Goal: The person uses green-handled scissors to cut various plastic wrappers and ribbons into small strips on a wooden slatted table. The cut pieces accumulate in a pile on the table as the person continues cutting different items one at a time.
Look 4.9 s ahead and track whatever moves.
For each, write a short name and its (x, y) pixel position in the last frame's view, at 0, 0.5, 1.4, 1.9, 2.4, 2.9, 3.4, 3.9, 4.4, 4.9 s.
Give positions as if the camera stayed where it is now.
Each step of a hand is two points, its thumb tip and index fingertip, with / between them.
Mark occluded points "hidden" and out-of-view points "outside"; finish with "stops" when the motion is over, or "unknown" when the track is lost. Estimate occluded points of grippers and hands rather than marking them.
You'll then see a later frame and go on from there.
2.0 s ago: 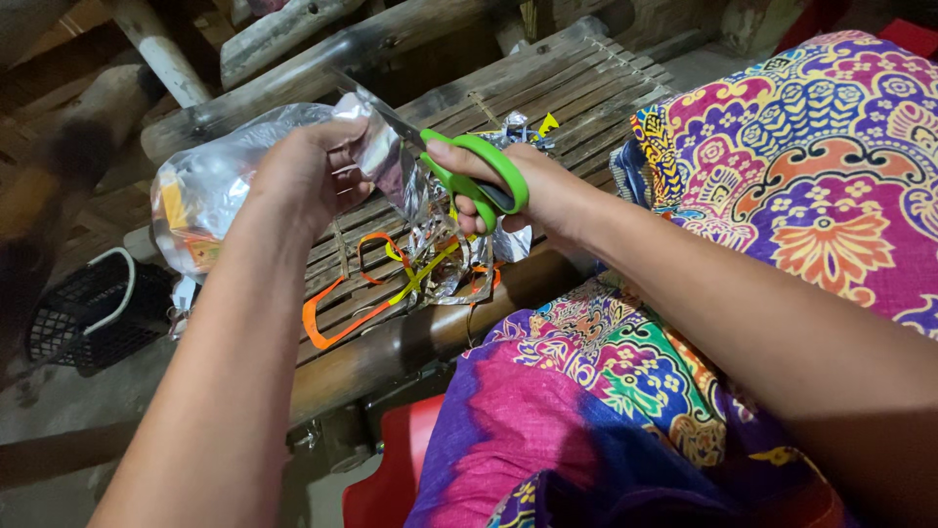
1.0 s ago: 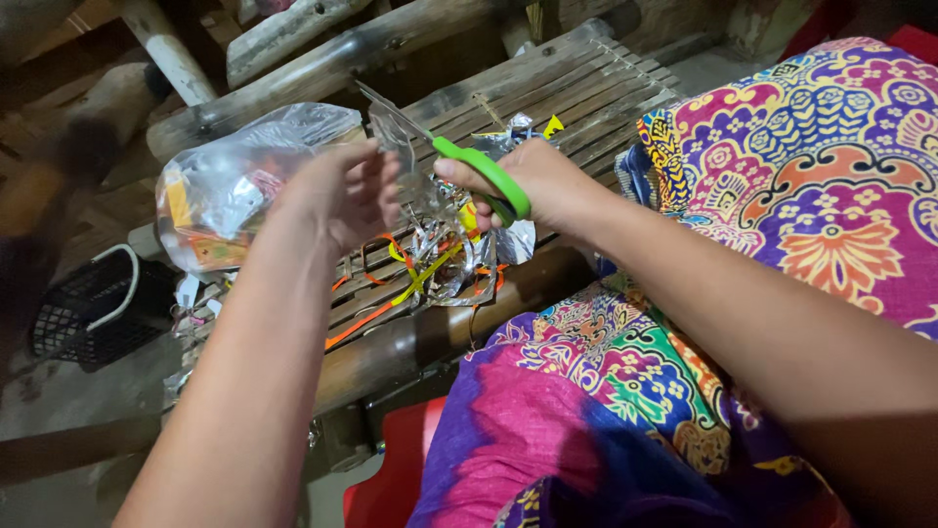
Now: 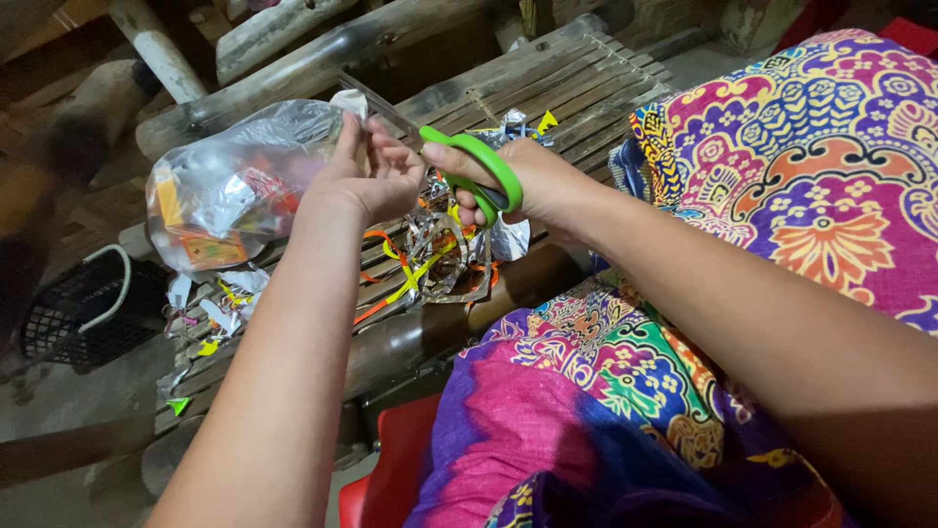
silver foil wrapper: (353, 114) (353, 118) (354, 128) (328, 125) (322, 114) (325, 118) (344, 131) (352, 126) (350, 115) (368, 108)
left hand: (346, 108)/(365, 120) (350, 114)/(356, 127) (355, 124)/(357, 140) (348, 136)/(317, 143) (347, 126)/(344, 138) (334, 119)/(335, 135) (332, 123)/(339, 131) (349, 123)/(359, 136) (343, 112)/(356, 126) (364, 118)/(378, 124)
right hand: (431, 150)/(462, 207) (430, 147)/(459, 197) (429, 161)/(472, 215) (430, 156)/(468, 219) (432, 156)/(466, 208) (428, 164)/(470, 219) (426, 171)/(480, 227) (430, 153)/(464, 202) (429, 165)/(478, 217) (437, 139)/(450, 181)

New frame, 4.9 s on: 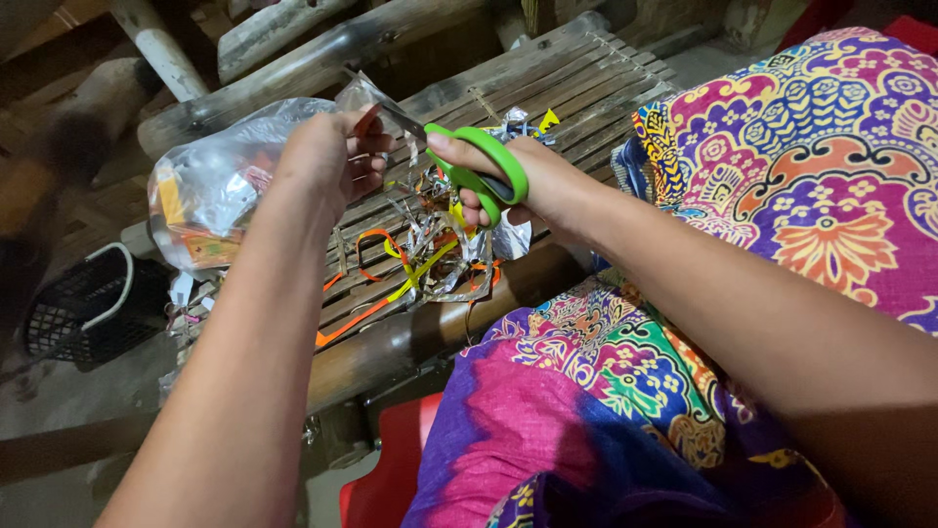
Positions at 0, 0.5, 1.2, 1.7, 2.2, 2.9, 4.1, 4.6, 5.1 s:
green-handled scissors: (444, 145) (448, 137) (442, 139) (446, 137) (455, 129) (467, 116) (450, 128) (438, 139) (435, 144)
silver foil wrapper: (366, 107) (382, 102) (377, 105) (392, 104) (406, 105) (437, 130) (392, 118) (357, 89) (353, 90)
left hand: (363, 117)/(376, 123) (386, 123)/(399, 132) (370, 86)/(385, 109) (387, 95)/(401, 119) (415, 100)/(426, 133) (433, 113)/(441, 138) (371, 132)/(398, 127) (354, 89)/(366, 105) (357, 96)/(359, 109)
right hand: (435, 138)/(449, 179) (438, 129)/(456, 177) (432, 139)/(454, 190) (435, 132)/(462, 194) (447, 120)/(459, 178) (458, 105)/(471, 169) (438, 131)/(464, 185) (425, 151)/(464, 203) (428, 134)/(439, 189)

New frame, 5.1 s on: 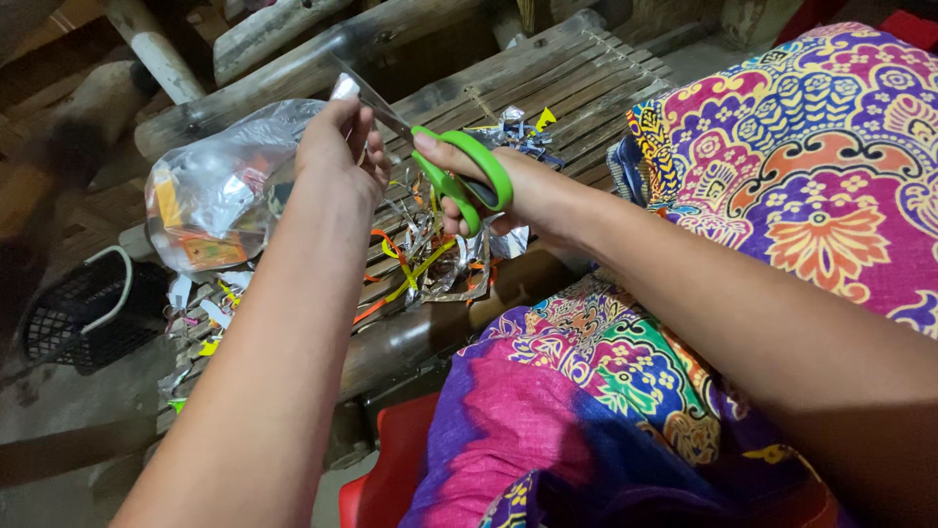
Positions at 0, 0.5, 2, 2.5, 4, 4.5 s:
silver foil wrapper: (347, 92) (374, 94) (337, 129) (347, 111) (361, 119) (363, 118)
left hand: (352, 99)/(354, 112) (375, 103)/(376, 115) (322, 123)/(327, 137) (352, 122)/(358, 129) (376, 135)/(383, 144) (346, 103)/(360, 126)
right hand: (421, 137)/(434, 191) (427, 135)/(439, 186) (423, 163)/(469, 207) (426, 138)/(443, 189) (420, 151)/(449, 200) (419, 144)/(448, 190)

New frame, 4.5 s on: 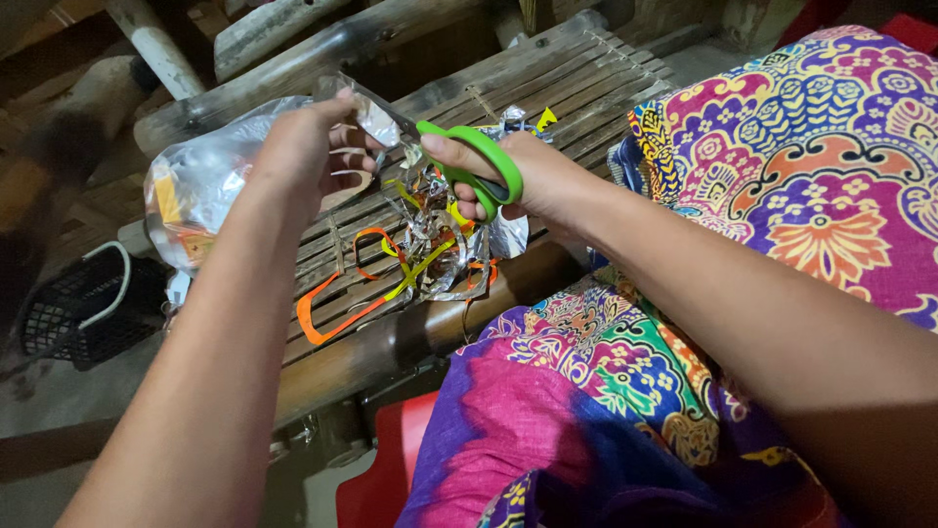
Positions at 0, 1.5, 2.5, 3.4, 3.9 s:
silver foil wrapper: (366, 114) (369, 112) (378, 114) (370, 119) (387, 124)
left hand: (350, 99)/(364, 122) (351, 89)/(362, 111) (363, 103)/(369, 116) (352, 94)/(365, 113) (370, 96)/(376, 111)

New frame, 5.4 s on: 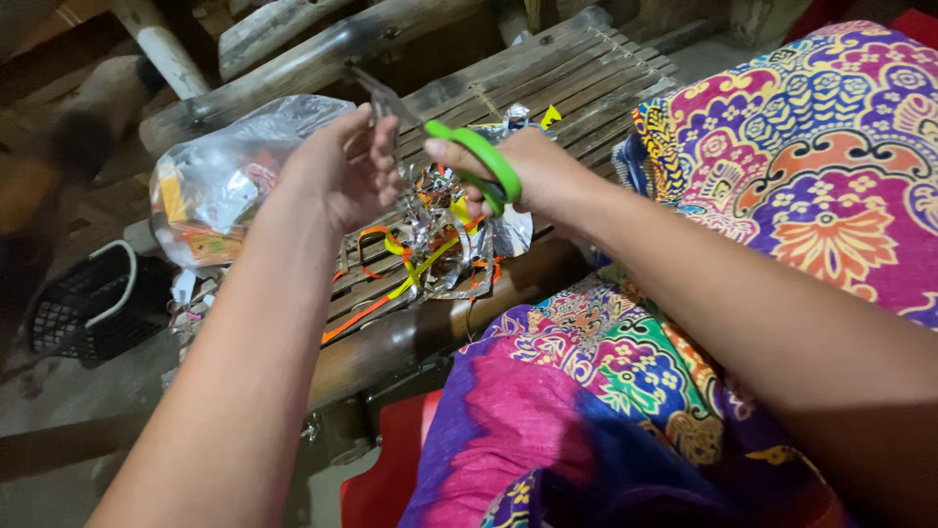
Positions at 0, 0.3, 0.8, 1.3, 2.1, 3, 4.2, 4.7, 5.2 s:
silver foil wrapper: (383, 114) (375, 126) (367, 114) (327, 105) (324, 115) (354, 103) (366, 95) (379, 104) (393, 99)
left hand: (361, 110)/(381, 130) (359, 104)/(385, 126) (359, 102)/(362, 113) (360, 109)/(357, 125) (340, 124)/(344, 144) (346, 113)/(355, 120) (358, 96)/(372, 128) (366, 98)/(376, 110) (382, 99)/(393, 107)
right hand: (430, 154)/(468, 199) (430, 153)/(461, 201) (430, 141)/(468, 193) (434, 144)/(473, 193) (431, 165)/(476, 210) (430, 151)/(470, 198) (429, 137)/(448, 183) (429, 133)/(444, 182) (431, 133)/(461, 188)

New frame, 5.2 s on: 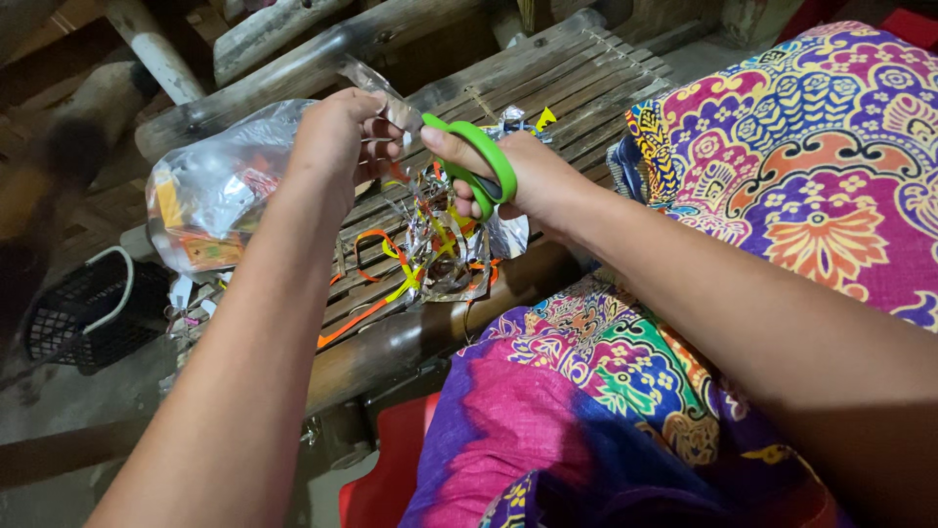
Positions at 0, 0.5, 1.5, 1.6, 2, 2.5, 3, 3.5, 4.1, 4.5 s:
silver foil wrapper: (387, 100) (394, 99) (376, 109) (383, 111) (391, 109) (405, 127) (364, 146) (357, 126) (363, 120) (350, 109)
left hand: (377, 100)/(387, 108) (393, 107)/(406, 114) (347, 97)/(360, 102) (354, 95)/(367, 102) (370, 92)/(379, 101) (378, 87)/(384, 105) (346, 85)/(358, 102) (321, 118)/(313, 131) (349, 102)/(365, 124) (343, 104)/(349, 118)
right hand: (425, 133)/(456, 188) (436, 128)/(458, 184) (417, 142)/(451, 194) (423, 138)/(456, 197) (423, 130)/(454, 184) (432, 119)/(452, 172) (433, 121)/(463, 172) (428, 140)/(459, 188) (423, 160)/(460, 209) (421, 159)/(468, 214)

